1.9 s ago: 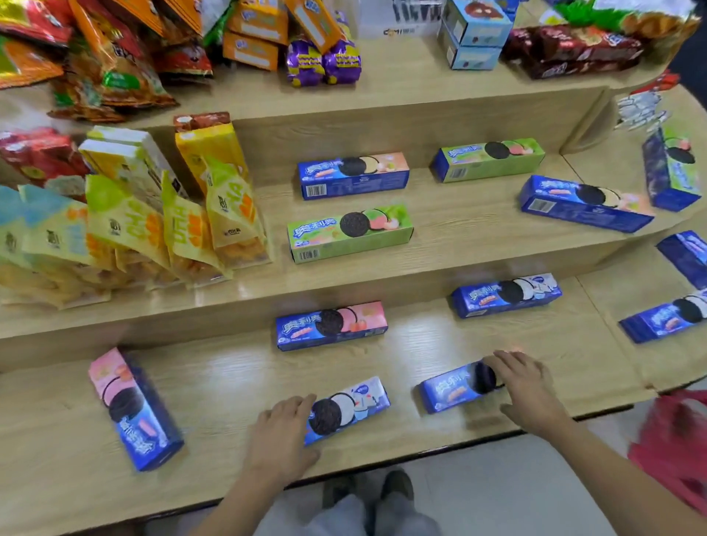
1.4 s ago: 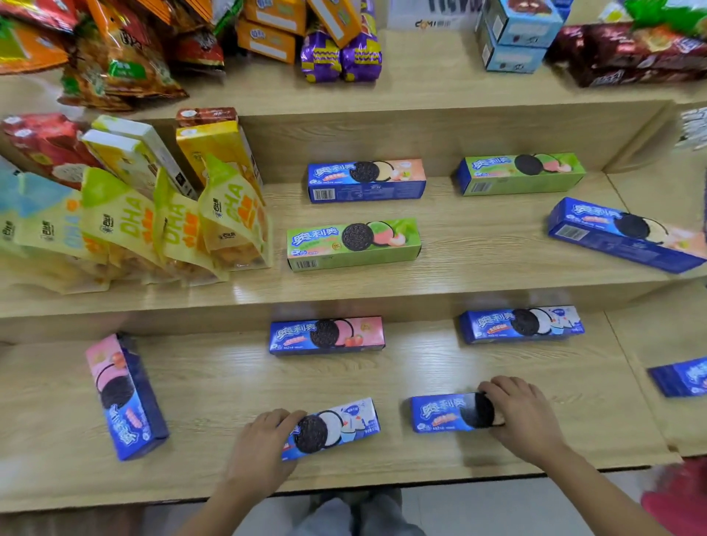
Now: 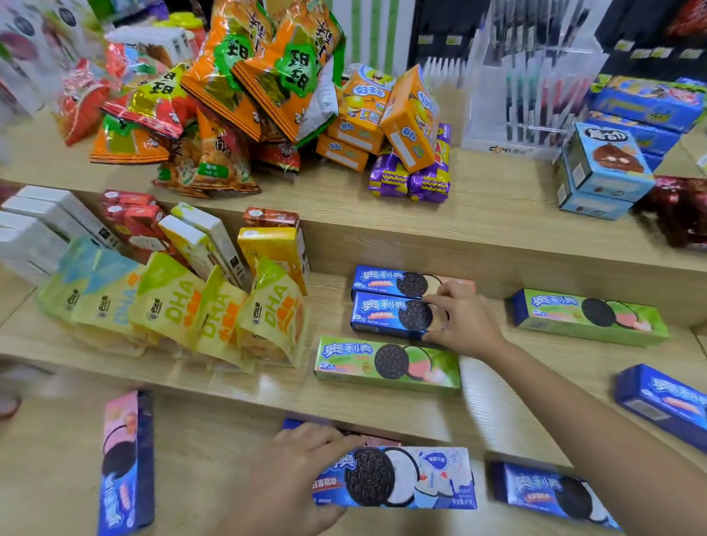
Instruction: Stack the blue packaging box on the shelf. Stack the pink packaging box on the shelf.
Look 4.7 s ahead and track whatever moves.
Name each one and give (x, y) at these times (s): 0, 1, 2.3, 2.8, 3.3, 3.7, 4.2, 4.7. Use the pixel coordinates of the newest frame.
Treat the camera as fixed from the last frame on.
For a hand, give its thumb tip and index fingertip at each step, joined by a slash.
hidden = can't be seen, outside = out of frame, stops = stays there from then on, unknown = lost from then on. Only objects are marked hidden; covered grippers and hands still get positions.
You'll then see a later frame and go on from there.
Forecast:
blue and white Oreo box: (389, 477) outside outside stops
left hand: (344, 520)/(368, 441) outside/(494, 519) outside/(513, 491) outside outside outside outside outside
right hand: (421, 342)/(422, 302) outside outside outside outside outside outside outside

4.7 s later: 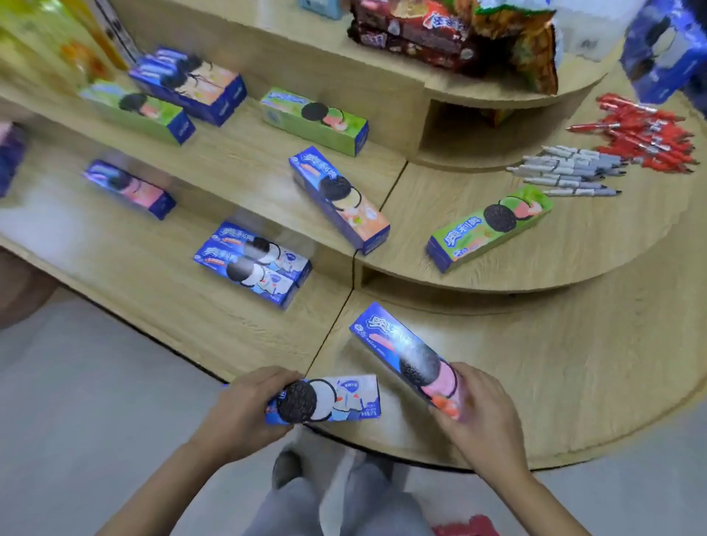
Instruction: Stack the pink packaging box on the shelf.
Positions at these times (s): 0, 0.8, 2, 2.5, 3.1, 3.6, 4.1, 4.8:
blue and white Oreo box: (309, 400) (215, 328) (239, 300) (186, 266) stops
blue and pink Oreo box: (412, 362) (258, 247) (287, 277) (169, 229) (106, 223) (126, 212) (129, 211) (98, 193)
left hand: (284, 423)/(299, 380) (184, 331)/(202, 303) (218, 306)/(236, 283) (93, 210)/(99, 172) (72, 220)/(72, 189) (88, 208)/(84, 176) (58, 190)/(64, 158) outside/(9, 122)
right hand: (428, 405)/(437, 376) (250, 285)/(260, 248) (261, 301)/(296, 275) (151, 245)/(175, 219) (100, 235)/(115, 210) (115, 221)/(161, 201) (110, 222)/(154, 194) outside/(9, 168)

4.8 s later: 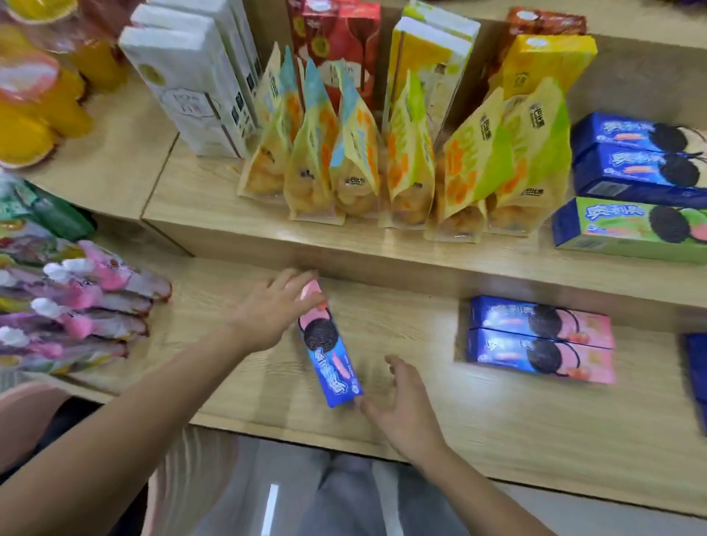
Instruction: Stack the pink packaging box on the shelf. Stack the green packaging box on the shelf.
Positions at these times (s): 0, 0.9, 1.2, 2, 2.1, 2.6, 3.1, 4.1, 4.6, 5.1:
blue and pink Oreo box: (326, 341) (541, 430) (613, 469) (637, 452) (633, 452) (579, 435) (539, 390) (570, 394) stops
left hand: (277, 313)/(325, 286) (507, 380)/(556, 355) (611, 434)/(628, 411) (640, 506)/(636, 440) (638, 535)/(622, 455) (522, 471)/(547, 422) (481, 405)/(483, 344) (647, 424)/(704, 424) outside outside
right hand: (353, 403)/(379, 360) (502, 514)/(554, 494) (583, 535)/outside (675, 479)/(701, 456) (698, 442)/outside (635, 442)/(647, 425) (595, 418)/(613, 388) outside outside outside

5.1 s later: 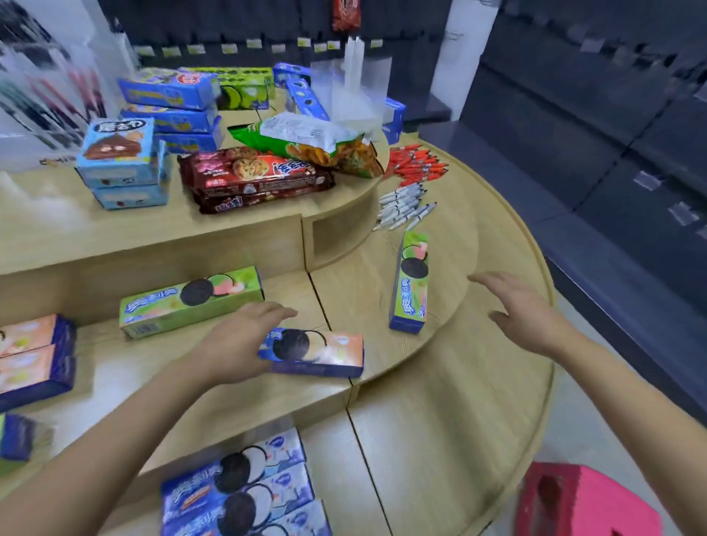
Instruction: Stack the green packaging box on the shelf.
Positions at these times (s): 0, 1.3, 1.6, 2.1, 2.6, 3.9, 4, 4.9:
blue and peach Oreo box: (296, 350) (173, 450) (48, 507) (31, 513) outside outside outside outside
green Oreo box: (411, 280) (310, 316) (206, 360) (200, 332) (177, 327) stops
green Oreo box: (13, 439) (13, 439) (13, 439) (13, 439) (13, 439) (195, 389) (228, 391) (249, 364)
left hand: (280, 359)/(295, 309) (121, 499)/(133, 427) outside outside outside outside outside outside
right hand: (495, 317)/(472, 280) (327, 337)/(315, 291) (223, 377)/(223, 329) (215, 351)/(219, 310) (157, 362)/(156, 309) (161, 445)/(164, 380) (199, 440)/(213, 379) (229, 386)/(265, 332)

